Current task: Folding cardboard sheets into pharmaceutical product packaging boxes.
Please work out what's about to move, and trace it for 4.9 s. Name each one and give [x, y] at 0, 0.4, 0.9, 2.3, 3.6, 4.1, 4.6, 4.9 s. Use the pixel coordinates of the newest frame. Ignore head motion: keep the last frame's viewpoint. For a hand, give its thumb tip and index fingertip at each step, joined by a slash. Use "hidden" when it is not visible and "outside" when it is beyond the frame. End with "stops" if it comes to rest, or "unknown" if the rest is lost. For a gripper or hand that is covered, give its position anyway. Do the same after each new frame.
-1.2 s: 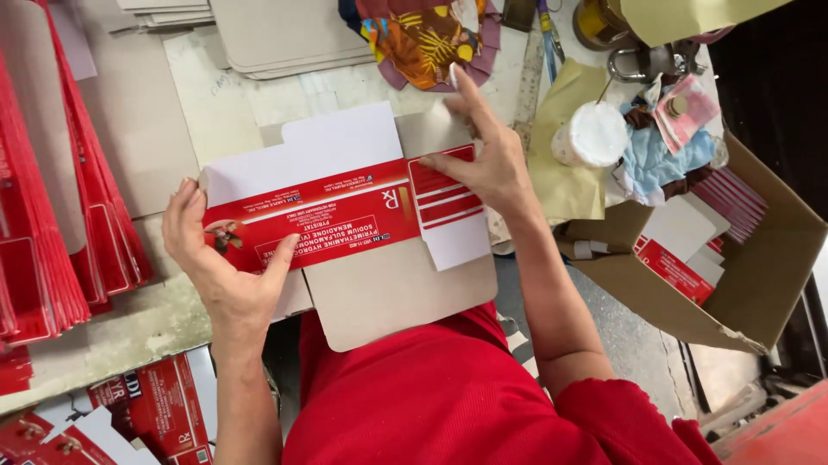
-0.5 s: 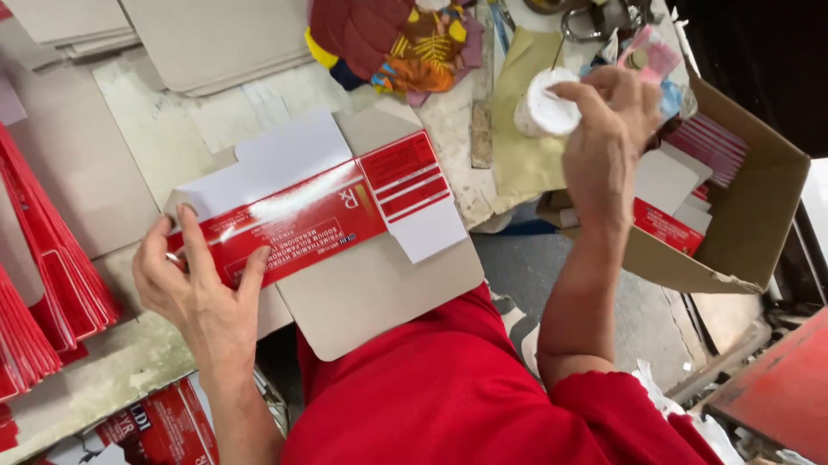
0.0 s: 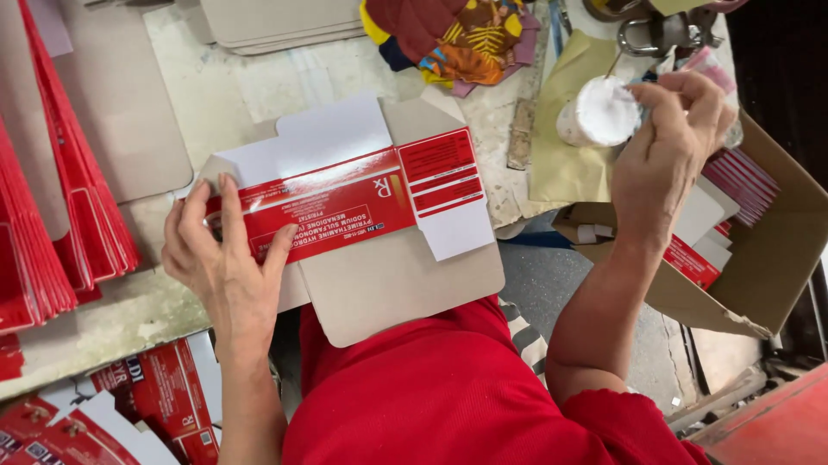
red and white cardboard carton: [352, 217] [346, 219] [328, 220] [301, 256] [306, 208] [298, 209] [292, 218] [328, 261]
red and white cardboard carton: [282, 18] [282, 18] [282, 18] [282, 18] [282, 18] [282, 18] outside [302, 128]
left hand: [295, 231]/[225, 182] [288, 233]/[215, 190] [277, 229]/[196, 202] [274, 202]/[263, 184] [258, 173]/[254, 128] [243, 173]/[231, 120] [240, 178]/[239, 128] [99, 192]/[151, 156]
right hand: [626, 122]/[603, 105] [477, 103]/[446, 92] [421, 88]/[403, 89] [379, 208]/[353, 106] [363, 97]/[335, 24] unknown

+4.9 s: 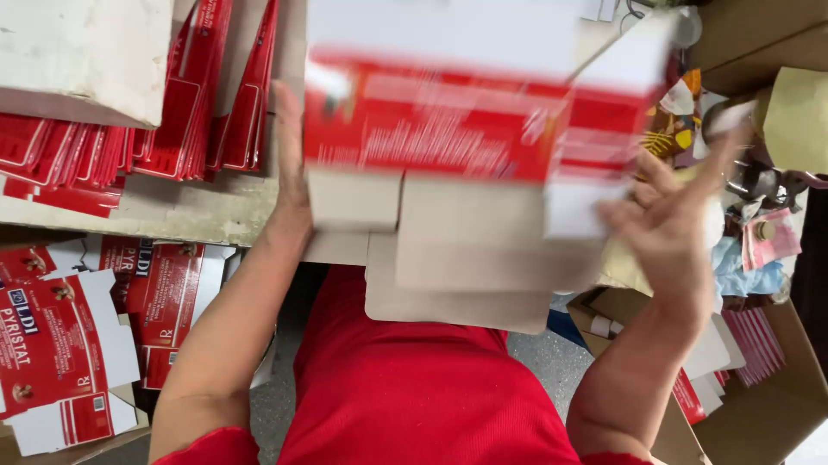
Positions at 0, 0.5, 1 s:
red and white cardboard carton: [466, 136] [413, 178] [468, 228]
left hand: [311, 103]/[356, 97] [272, 118]/[315, 123] [369, 187]/[389, 164]
right hand: [632, 182]/[760, 108] [524, 112]/[588, 54] [603, 162]/[658, 132]

